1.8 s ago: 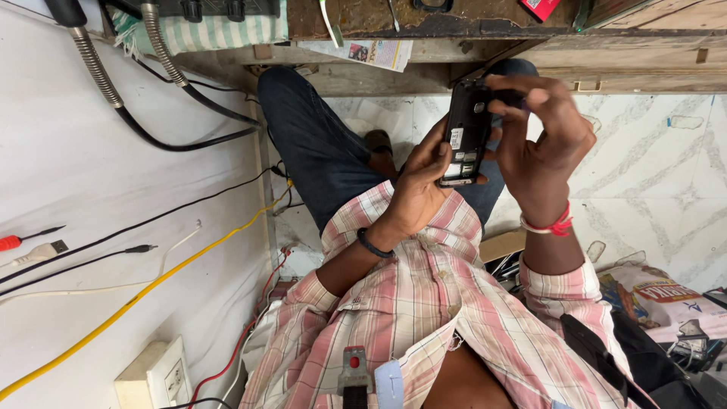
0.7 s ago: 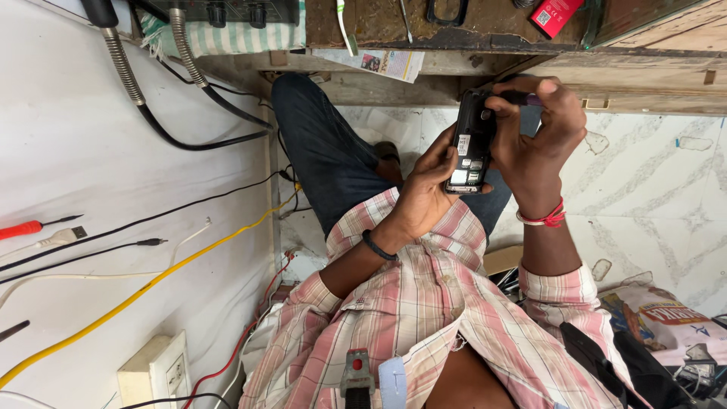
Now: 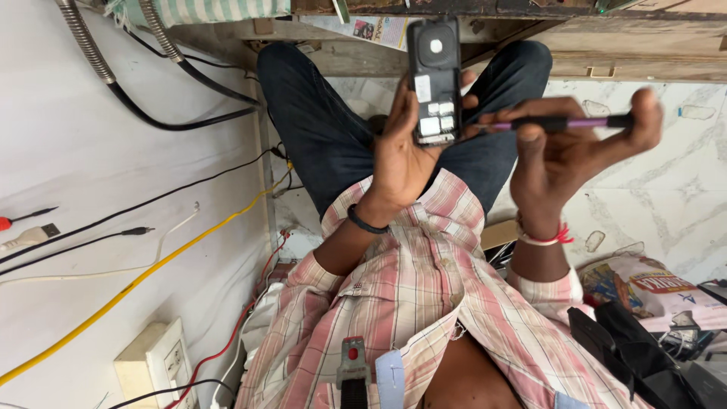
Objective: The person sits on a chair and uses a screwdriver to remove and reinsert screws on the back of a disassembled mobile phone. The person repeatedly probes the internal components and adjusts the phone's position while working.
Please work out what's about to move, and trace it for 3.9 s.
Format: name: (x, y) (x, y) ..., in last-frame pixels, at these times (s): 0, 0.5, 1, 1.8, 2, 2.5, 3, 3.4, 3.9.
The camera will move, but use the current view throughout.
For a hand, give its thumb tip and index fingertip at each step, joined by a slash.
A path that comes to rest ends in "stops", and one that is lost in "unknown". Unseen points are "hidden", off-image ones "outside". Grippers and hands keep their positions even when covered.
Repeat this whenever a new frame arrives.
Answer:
black mobile phone with open back: (435, 82) (430, 74) (434, 76) (435, 73) (438, 73) (436, 74) (410, 80) (400, 84) (384, 79)
purple and black screwdriver: (553, 123) (534, 134) (530, 137) (495, 137) (500, 135) (498, 139) (458, 141) (450, 141) (441, 134)
left hand: (408, 92)/(432, 66) (401, 87)/(426, 57) (405, 89)/(428, 57) (408, 85)/(427, 53) (409, 85)/(432, 55) (411, 92)/(433, 61) (386, 95)/(408, 61) (377, 98)/(395, 63) (364, 96)/(381, 62)
right hand: (520, 115)/(631, 102) (513, 126)/(602, 120) (507, 126)/(591, 121) (493, 137)/(526, 121) (490, 135)/(536, 120) (488, 144)/(525, 131) (451, 141)/(472, 135) (447, 143)/(464, 130) (441, 135)/(462, 126)

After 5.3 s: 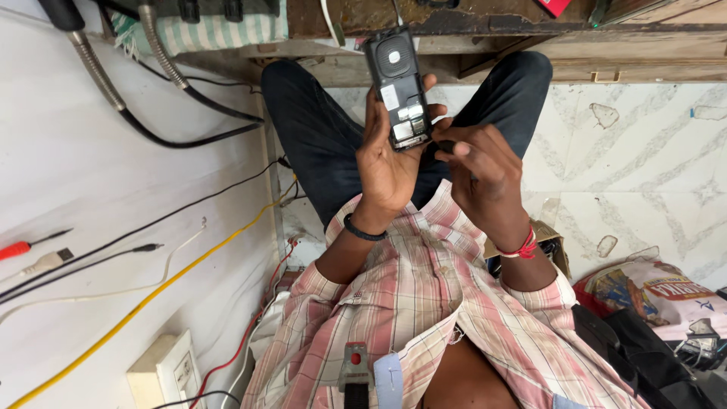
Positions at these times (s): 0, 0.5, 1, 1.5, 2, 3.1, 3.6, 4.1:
black mobile phone with open back: (399, 89) (410, 95) (423, 109) (422, 112) (383, 93) (478, 177) (497, 178) (479, 160)
purple and black screwdriver: (445, 145) (530, 170) (582, 140) (583, 146) (570, 182) (524, 156) hidden hidden
grey slide sandal: hidden hidden hidden hidden hidden (522, 114) (498, 142) (492, 153)
left hand: (375, 105)/(397, 76) (381, 109)/(408, 81) (391, 125)/(420, 97) (390, 123)/(419, 96) (355, 105)/(386, 85) (457, 138)/(490, 161) (482, 137)/(503, 163) (469, 118)/(485, 148)
right hand: (446, 143)/(463, 136) (502, 165)/(596, 157) (557, 154)/(663, 133) (561, 161)/(649, 137) (554, 190)/(593, 175) (520, 134)/(519, 138) (488, 137)/(508, 126) (481, 156)/(508, 137)

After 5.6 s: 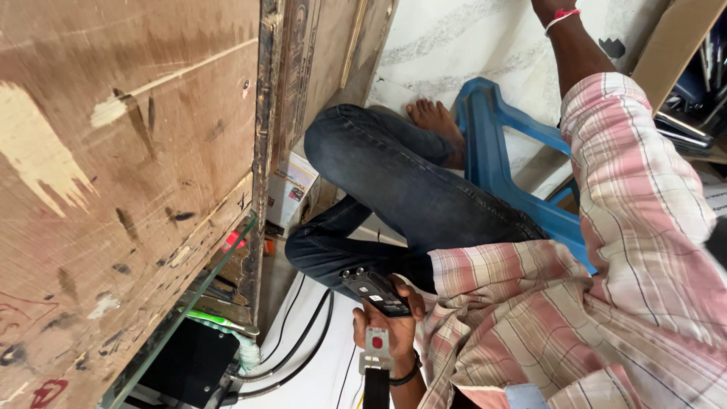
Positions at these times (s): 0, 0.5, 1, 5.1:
black mobile phone with open back: (376, 292) (365, 298) (370, 293) (362, 306)
left hand: (352, 312)/(380, 282) (342, 321)/(372, 289) (350, 312)/(371, 280) (357, 312)/(353, 298)

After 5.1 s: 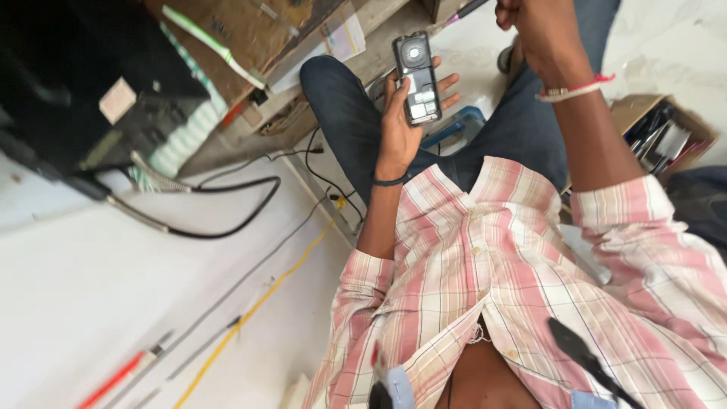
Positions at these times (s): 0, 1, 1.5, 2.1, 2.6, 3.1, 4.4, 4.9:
black mobile phone with open back: (417, 78) (444, 129) (440, 126) (431, 115) (407, 99) (406, 103) (410, 93) (405, 83)
purple and black screwdriver: hidden (494, 81) (495, 81) (466, 125) hidden hidden (540, 117) (543, 113)
left hand: (403, 83)/(415, 64) (436, 131)/(446, 101) (449, 127)/(459, 122) (450, 116)/(458, 113) (431, 105)/(434, 107) (430, 109)/(436, 106) (358, 129)/(375, 51) (355, 108)/(375, 50)

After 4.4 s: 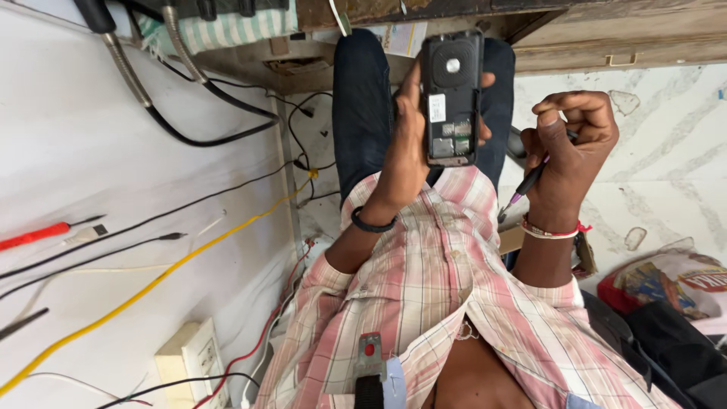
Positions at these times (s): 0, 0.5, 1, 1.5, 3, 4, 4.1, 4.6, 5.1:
black mobile phone with open back: (452, 99) (452, 88) (463, 104) (476, 119) (454, 142) (459, 118) (462, 119) (462, 126) (467, 129)
purple and black screwdriver: (529, 180) (530, 179) (535, 175) (539, 174) (503, 161) (504, 184) (503, 183) (496, 188) (507, 191)
left hand: (395, 102)/(436, 48) (400, 83)/(440, 46) (414, 89)/(470, 71) (433, 102)/(475, 81) (424, 128)/(462, 110) (420, 106)/(461, 80) (424, 112)/(459, 81) (430, 124)/(459, 93) (437, 130)/(466, 95)
right hand: (549, 110)/(562, 116) (542, 113)/(578, 93) (540, 111)/(584, 85) (551, 107)/(583, 93) (501, 100)/(537, 95) (498, 123)/(534, 117) (495, 126)/(532, 119) (493, 130)/(536, 130) (489, 134)/(522, 130)

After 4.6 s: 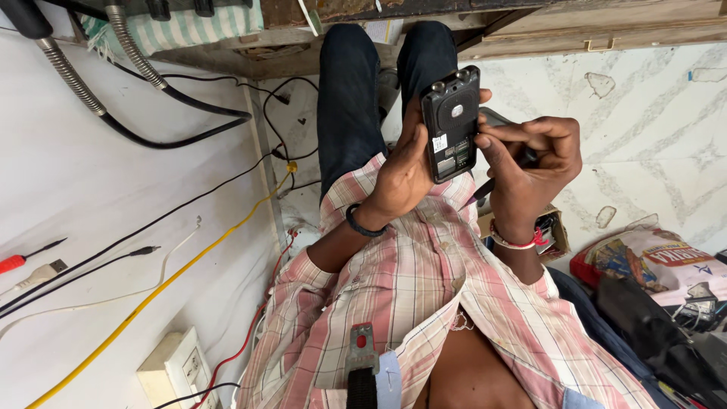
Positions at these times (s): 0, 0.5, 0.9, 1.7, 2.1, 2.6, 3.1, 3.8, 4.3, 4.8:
black mobile phone with open back: (452, 125) (457, 129) (455, 125) (453, 126) (444, 120) (431, 116) (439, 116) stops
purple and black screwdriver: (486, 187) (497, 191) (508, 192) (500, 194) (497, 193) (473, 210) (576, 129) (540, 139) (500, 138) (482, 133)
left hand: (419, 124)/(448, 90) (427, 131)/(456, 93) (422, 113)/(456, 96) (420, 114)/(454, 95) (408, 106)/(455, 97) (392, 103)/(438, 84) (398, 101)/(443, 78) (397, 103)/(438, 80) (403, 108)/(431, 84) (410, 102)/(439, 79)
right hand: (483, 128)/(527, 128) (479, 132)/(513, 128) (477, 135)/(493, 109) (479, 135)/(490, 117) (486, 128)/(492, 114) (476, 185)/(474, 180) (536, 128)/(621, 117) (515, 122)/(594, 132) (486, 136)/(528, 134) (485, 137)/(497, 128)

